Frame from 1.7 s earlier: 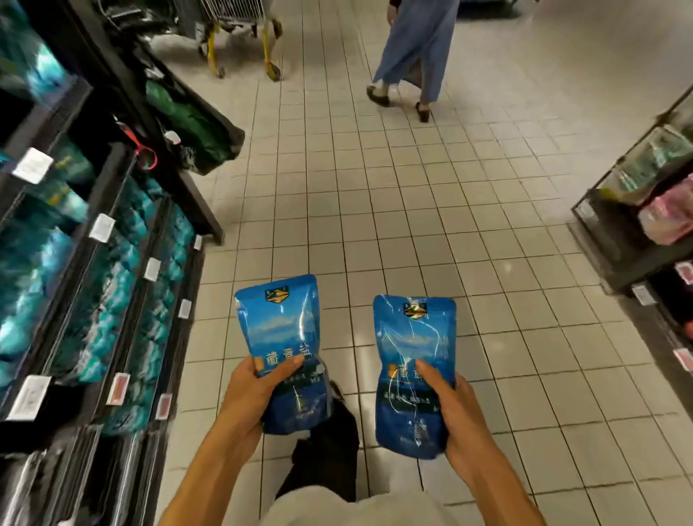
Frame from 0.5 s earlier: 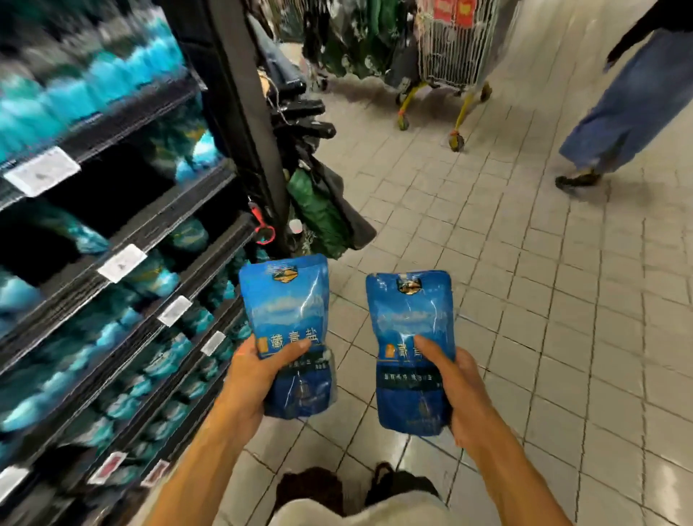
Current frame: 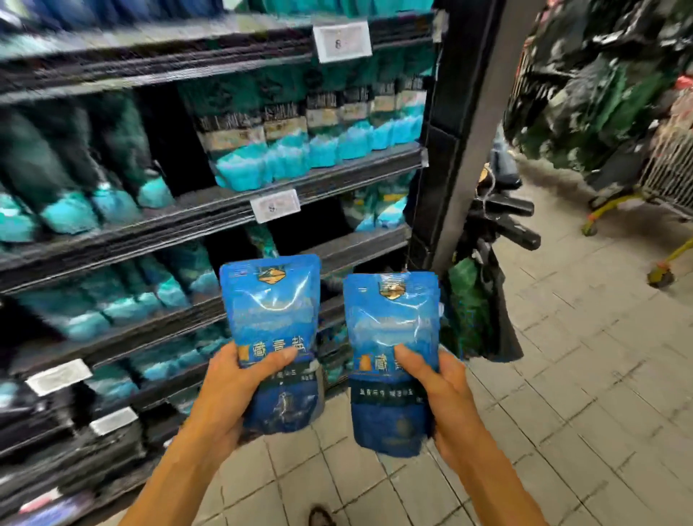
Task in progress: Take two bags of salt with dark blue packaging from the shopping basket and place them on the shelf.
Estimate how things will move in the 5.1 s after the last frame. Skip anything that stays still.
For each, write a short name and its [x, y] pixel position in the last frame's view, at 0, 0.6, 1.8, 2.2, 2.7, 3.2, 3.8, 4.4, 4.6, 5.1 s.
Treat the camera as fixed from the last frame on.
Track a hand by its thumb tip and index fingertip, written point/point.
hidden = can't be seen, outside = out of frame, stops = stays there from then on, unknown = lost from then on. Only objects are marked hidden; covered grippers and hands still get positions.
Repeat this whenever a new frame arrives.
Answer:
dark blue salt bag: [275, 343] [91, 126] outside outside outside outside outside outside outside hidden
dark blue salt bag: [391, 361] [203, 113] outside outside outside outside outside outside outside hidden
left hand: [291, 357]/[286, 336] [131, 165]/[118, 147] outside outside [147, 9]/[104, 0] [147, 12]/[116, 10] outside/[104, 15] outside outside [19, 470]/[34, 456]
right hand: [390, 353]/[390, 342] [223, 131]/[221, 128] outside outside outside outside outside outside outside/[6, 100] [181, 361]/[198, 368]

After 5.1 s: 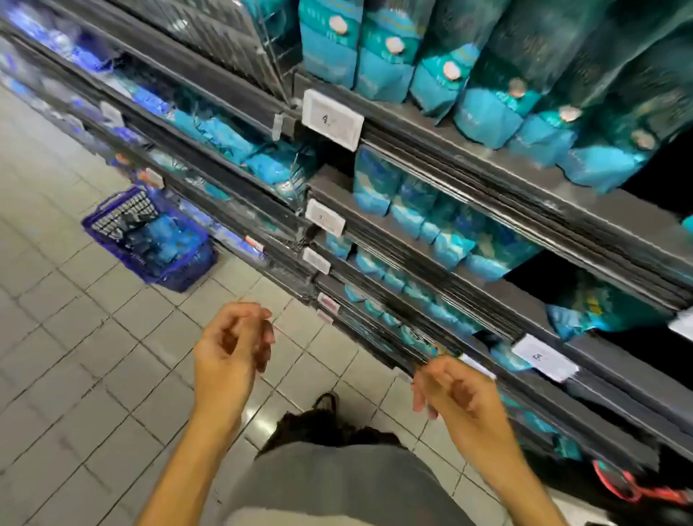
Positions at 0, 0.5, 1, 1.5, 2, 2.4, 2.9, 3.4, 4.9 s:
dark blue salt bag: hidden hidden hidden hidden hidden hidden hidden [88, 179] [136, 227]
dark blue salt bag: hidden hidden hidden hidden hidden hidden hidden [106, 194] [138, 232]
left hand: [258, 310]/[272, 319] [115, 508]/[137, 498] outside outside outside outside outside [57, 202]/[53, 204] [132, 228]/[137, 233]
right hand: [414, 373]/[419, 398] [270, 414]/[280, 432] [42, 364]/[44, 379] [87, 284]/[71, 292] outside outside outside [89, 221]/[81, 225] [130, 229]/[137, 233]

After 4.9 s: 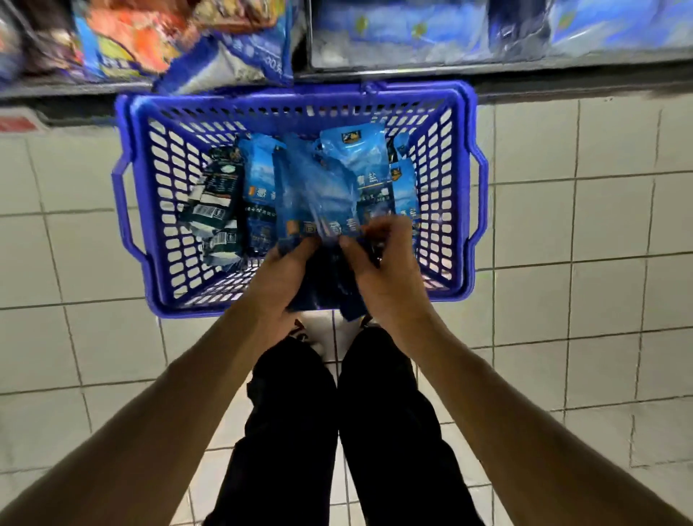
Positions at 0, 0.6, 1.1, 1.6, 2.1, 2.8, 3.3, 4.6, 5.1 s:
dark blue salt bag: [338, 230] [590, 467] hidden hidden hidden hidden hidden hidden hidden

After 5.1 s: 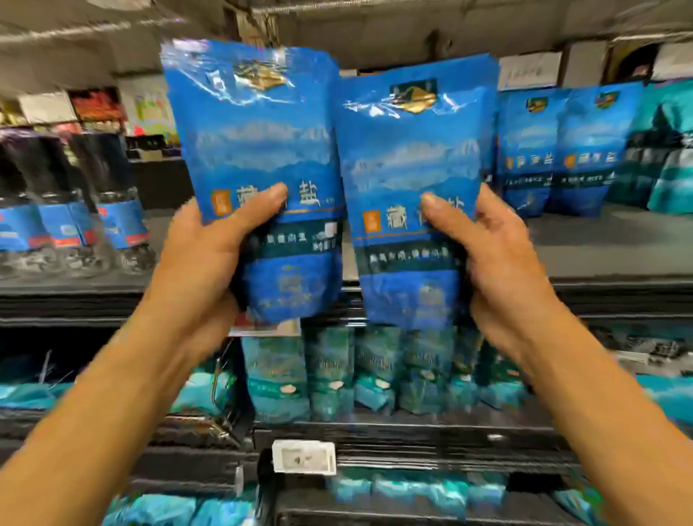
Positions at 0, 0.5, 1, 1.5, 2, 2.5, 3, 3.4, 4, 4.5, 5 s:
dark blue salt bag: [265, 182] [299, 172] [307, 169] [310, 170] [311, 169] [311, 169] hidden hidden hidden hidden hidden
dark blue salt bag: [417, 193] [369, 166] [368, 166] [372, 165] [373, 163] [373, 163] hidden hidden hidden hidden hidden
left hand: [283, 197]/[286, 180] [312, 180]/[312, 178] [318, 206]/[312, 194] [316, 205]/[303, 202] [292, 168]/[294, 179] [279, 347]/[272, 368] outside outside unknown
right hand: [418, 206]/[417, 189] [368, 188]/[372, 183] [364, 193]/[386, 189] [367, 193]/[387, 197] [388, 167]/[403, 180] [354, 359]/[358, 354] outside outside outside outside outside

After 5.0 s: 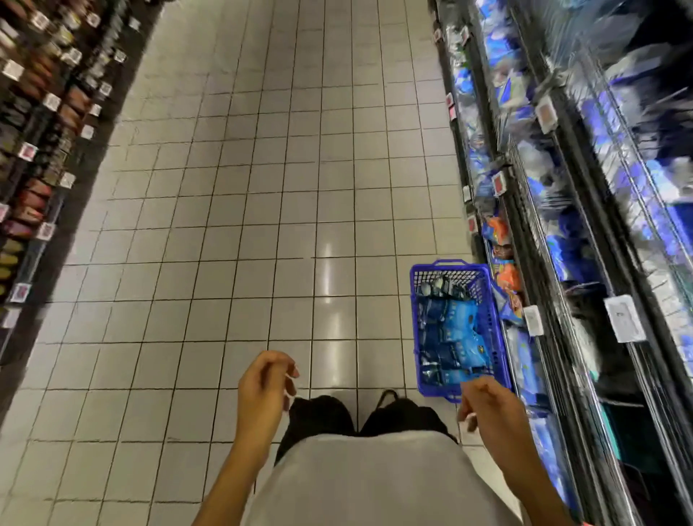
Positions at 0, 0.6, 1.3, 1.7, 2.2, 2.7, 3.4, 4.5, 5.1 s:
dark blue salt bag: hidden hidden [468, 304] [468, 304] [461, 311] [455, 312] [512, 245] [473, 328] outside
dark blue salt bag: hidden hidden [469, 342] [469, 342] [462, 349] [454, 347] [479, 301] [351, 355] [145, 500]
left hand: [281, 362]/[292, 367] [368, 194]/[377, 197] [443, 280]/[439, 284] unknown
right hand: [462, 389]/[464, 408] [452, 274]/[442, 277] [465, 341]/[452, 339] [444, 355]/[442, 360] [450, 344]/[453, 364] [439, 347]/[447, 354] [446, 308]/[456, 313] [340, 371]/[344, 382] [164, 498]/[177, 495]

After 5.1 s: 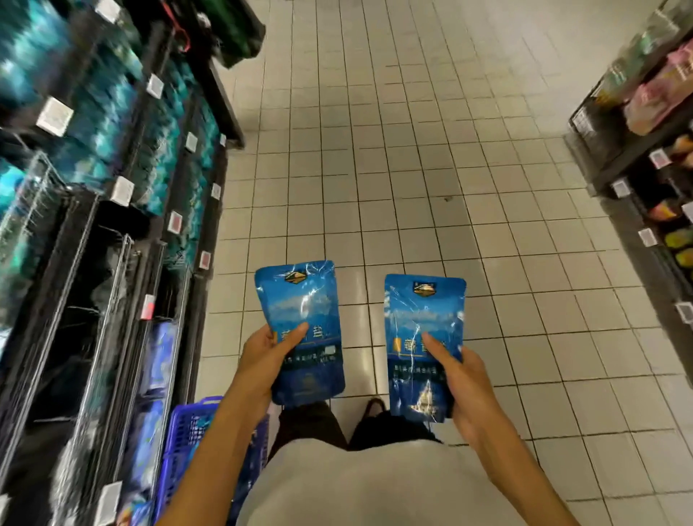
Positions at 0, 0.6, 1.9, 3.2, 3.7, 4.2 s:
dark blue salt bag: [302, 332] [267, 135] outside outside outside outside
dark blue salt bag: [422, 346] [371, 145] outside outside outside outside
left hand: [308, 329]/[303, 322] [277, 175]/[276, 182] [231, 11]/[230, 18] outside outside outside
right hand: [421, 339]/[419, 337] [379, 163]/[383, 169] outside/[299, 4] outside outside outside

